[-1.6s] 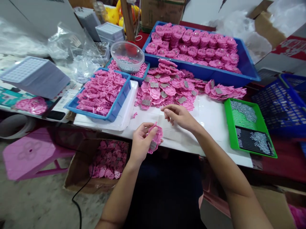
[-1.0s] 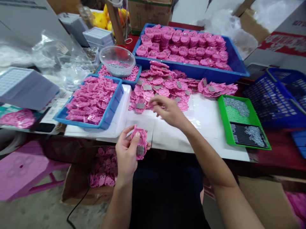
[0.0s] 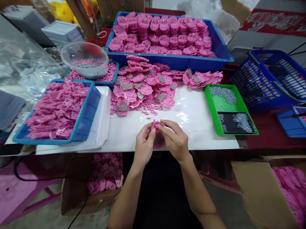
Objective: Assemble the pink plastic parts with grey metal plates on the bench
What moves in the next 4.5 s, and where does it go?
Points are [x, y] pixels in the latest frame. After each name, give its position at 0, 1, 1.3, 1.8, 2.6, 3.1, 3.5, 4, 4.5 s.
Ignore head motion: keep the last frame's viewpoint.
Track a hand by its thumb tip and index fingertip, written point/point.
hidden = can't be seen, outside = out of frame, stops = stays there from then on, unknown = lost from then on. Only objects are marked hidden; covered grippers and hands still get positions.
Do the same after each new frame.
pink plastic shell with grey plate: [157, 134] [159, 139] [165, 139] [165, 144] [160, 145] [190, 134] [228, 72] hidden hidden
pink plastic shell with grey plate: [123, 107] [123, 107] [123, 107] [123, 107] [123, 107] [123, 107] [131, 110] [133, 114] [141, 129]
small pink plastic clip: [156, 124] [157, 129] [166, 136] [165, 142] [159, 144] hidden hidden hidden hidden
left hand: [133, 127]/[134, 123] [134, 130]/[135, 129] [139, 138]/[141, 131] [136, 144]/[143, 138] [132, 142]/[136, 139] [129, 128]/[129, 119] [111, 115]/[110, 109] [112, 120]/[110, 110] [120, 138]/[121, 132]
right hand: [141, 131]/[133, 126] [142, 135]/[135, 130] [145, 137]/[142, 130] [144, 142]/[141, 138] [143, 142]/[136, 137] [168, 123]/[164, 124] [199, 69]/[197, 71] [147, 113]/[143, 113] [126, 120]/[122, 121]

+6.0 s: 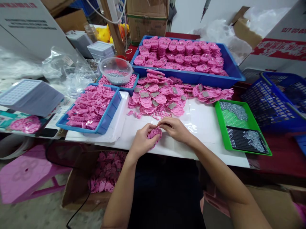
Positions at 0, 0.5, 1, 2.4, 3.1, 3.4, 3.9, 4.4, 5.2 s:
pink plastic shell with grey plate: [154, 135] [152, 136] [145, 138] [143, 137] [140, 139] [141, 140] [149, 145] [156, 148] [155, 150]
small pink plastic clip: hidden hidden hidden [146, 127] [160, 129] stops
left hand: [138, 134]/[135, 129] [135, 131]/[133, 132] [127, 125]/[122, 129] [125, 126]/[124, 126] [116, 132]/[115, 130] [118, 132]/[118, 129] [128, 134]/[128, 131] [137, 138]/[136, 136] [137, 140]/[135, 134]
right hand: [137, 125]/[135, 127] [136, 127]/[133, 130] [123, 111]/[120, 115] [130, 130]/[124, 126] [132, 143]/[131, 140] [142, 145]/[136, 146] [143, 141]/[138, 140] [141, 138]/[138, 138] [141, 138]/[134, 140]

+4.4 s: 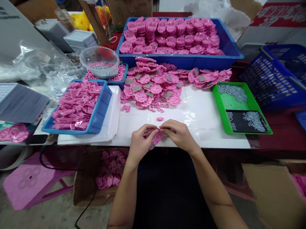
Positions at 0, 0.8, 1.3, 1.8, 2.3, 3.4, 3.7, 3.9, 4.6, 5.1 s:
pink plastic shell with grey plate: [155, 137] [155, 139] [153, 140] [153, 139] [152, 138] [155, 141] [159, 142] [159, 143] [158, 145] [158, 145]
small pink plastic clip: [160, 119] [160, 119] [160, 119] [158, 121] [156, 130] [155, 137] [158, 140] [158, 142] [157, 144] [156, 144]
left hand: [135, 130]/[134, 127] [136, 132]/[133, 126] [134, 129]/[133, 122] [130, 128]/[131, 123] [128, 126]/[130, 121] [128, 139]/[130, 133] [133, 141]/[136, 137] [133, 141]/[137, 137] [132, 142]/[137, 139] [134, 141]/[136, 140]
right hand: [139, 129]/[137, 129] [139, 129]/[133, 132] [139, 121]/[134, 120] [139, 120]/[134, 120] [138, 132]/[136, 126] [134, 140]/[131, 132] [139, 141]/[134, 136] [139, 141]/[135, 136] [137, 143]/[133, 137] [138, 143]/[133, 138]

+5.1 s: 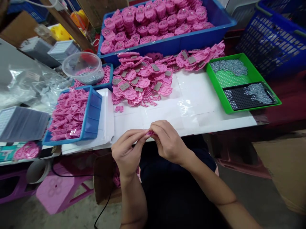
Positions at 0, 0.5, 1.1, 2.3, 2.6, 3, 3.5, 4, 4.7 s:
pink plastic shell with grey plate: [151, 134] [151, 134] [154, 131] [184, 96] [233, 29] hidden hidden hidden hidden
pink plastic shell with grey plate: hidden hidden hidden hidden hidden [132, 96] [142, 104] [148, 124] [150, 117]
left hand: [126, 133]/[126, 132] [127, 134]/[121, 128] [126, 134]/[118, 127] [128, 110]/[123, 98] [112, 93]/[111, 87] [116, 103]/[114, 96] [121, 116]/[121, 112] [125, 122]/[121, 117] [124, 115]/[126, 116]
right hand: [130, 135]/[124, 131] [131, 133]/[125, 131] [135, 134]/[130, 128] [160, 84]/[160, 86] [201, 28]/[204, 21] [175, 70]/[171, 62] [138, 119]/[135, 109] [130, 104]/[129, 107] [136, 103]/[133, 108]

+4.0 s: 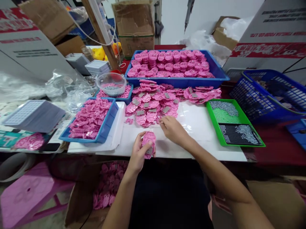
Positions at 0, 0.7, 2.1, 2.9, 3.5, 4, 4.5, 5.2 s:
pink plastic shell with grey plate: [149, 145] [152, 140] [153, 136] [151, 134] [151, 134] [151, 132] [153, 136] [153, 141]
small pink plastic clip: hidden hidden hidden [126, 116] [128, 115] [149, 118] [152, 128] [153, 134]
left hand: [130, 140]/[126, 134] [131, 134]/[131, 134] [134, 133]/[135, 134] [134, 130]/[132, 130] [133, 133]/[133, 132] [131, 129]/[129, 128] [132, 133]/[132, 130] [132, 135]/[132, 136]
right hand: [136, 125]/[134, 127] [140, 124]/[136, 128] [131, 131]/[131, 131] [118, 114]/[116, 116] [112, 119]/[109, 123] [129, 119]/[127, 115] [137, 133]/[131, 125] [135, 136]/[132, 132]

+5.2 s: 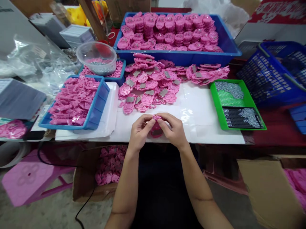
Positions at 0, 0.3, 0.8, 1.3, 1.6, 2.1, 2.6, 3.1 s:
pink plastic shell with grey plate: [156, 126] [160, 124] [168, 132] [166, 137] [166, 140] [174, 147] [172, 151] [164, 146]
small pink plastic clip: [156, 118] [160, 121] [167, 132] [166, 136] [166, 139] [174, 147] [173, 150] [165, 145]
left hand: [132, 120]/[132, 120] [136, 125]/[136, 121] [140, 132]/[142, 129] [139, 136]/[144, 133] [141, 138]/[144, 136] [146, 144]/[151, 140] [142, 145]/[144, 142] [135, 141]/[136, 138]
right hand: [136, 121]/[133, 116] [139, 124]/[136, 120] [145, 135]/[142, 129] [152, 137]/[141, 129] [151, 139]/[142, 134] [152, 144]/[147, 140] [149, 148]/[149, 144] [147, 145]/[141, 136]

